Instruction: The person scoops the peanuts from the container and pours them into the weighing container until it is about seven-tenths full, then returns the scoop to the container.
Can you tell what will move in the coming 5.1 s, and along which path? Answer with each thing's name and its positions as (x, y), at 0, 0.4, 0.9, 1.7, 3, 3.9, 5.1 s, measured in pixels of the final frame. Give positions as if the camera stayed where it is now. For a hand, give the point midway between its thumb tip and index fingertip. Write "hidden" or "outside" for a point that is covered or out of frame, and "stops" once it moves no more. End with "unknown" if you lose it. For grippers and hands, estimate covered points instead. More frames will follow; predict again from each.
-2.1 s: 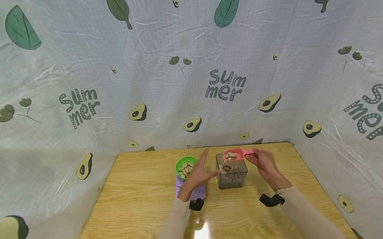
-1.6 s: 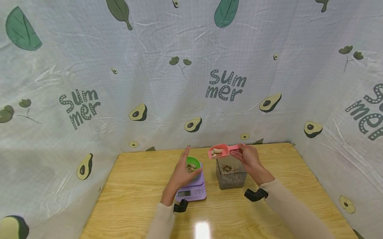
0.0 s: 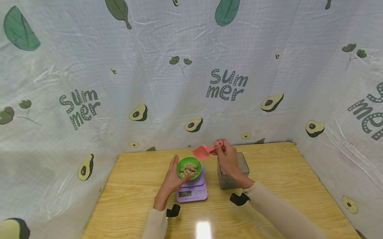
pink plastic scoop: (204, 151) (229, 153) (237, 160) (232, 163) (237, 164) (239, 158) (209, 151)
scoopful of peanuts: hidden hidden hidden hidden (229, 167) (235, 160) (204, 154)
left hand: (182, 164) (197, 161) (220, 163) (222, 165) (223, 165) (219, 162) (184, 162)
right hand: (211, 144) (241, 146) (238, 151) (230, 153) (243, 154) (251, 151) (221, 143)

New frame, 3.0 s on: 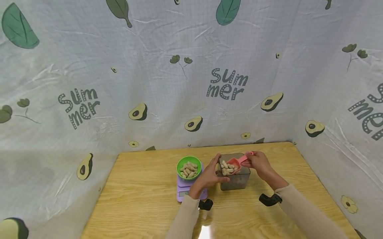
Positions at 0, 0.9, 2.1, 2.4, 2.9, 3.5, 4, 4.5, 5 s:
pink plastic scoop: (237, 163) (239, 157) (209, 150) (203, 154) (198, 156) (199, 153) (224, 152) (242, 154) (236, 162)
scoopful of peanuts: (229, 167) (234, 159) (204, 153) (198, 157) (194, 162) hidden hidden hidden hidden
left hand: (223, 165) (219, 162) (184, 162) (182, 165) unknown
right hand: (243, 154) (251, 150) (221, 143) (214, 145) (203, 146) (201, 149) (237, 146) (253, 146) (236, 154)

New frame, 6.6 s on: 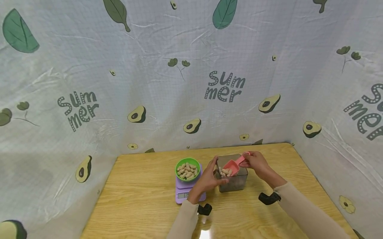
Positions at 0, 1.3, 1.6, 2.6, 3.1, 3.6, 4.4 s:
pink plastic scoop: (233, 166) (240, 159) (239, 156) (220, 149) (204, 152) (199, 159) (200, 152)
scoopful of peanuts: (226, 172) (232, 161) (231, 158) (212, 151) (198, 155) (193, 163) hidden
right hand: (239, 156) (252, 152) (252, 148) (231, 142) (214, 144) (205, 148) (207, 143)

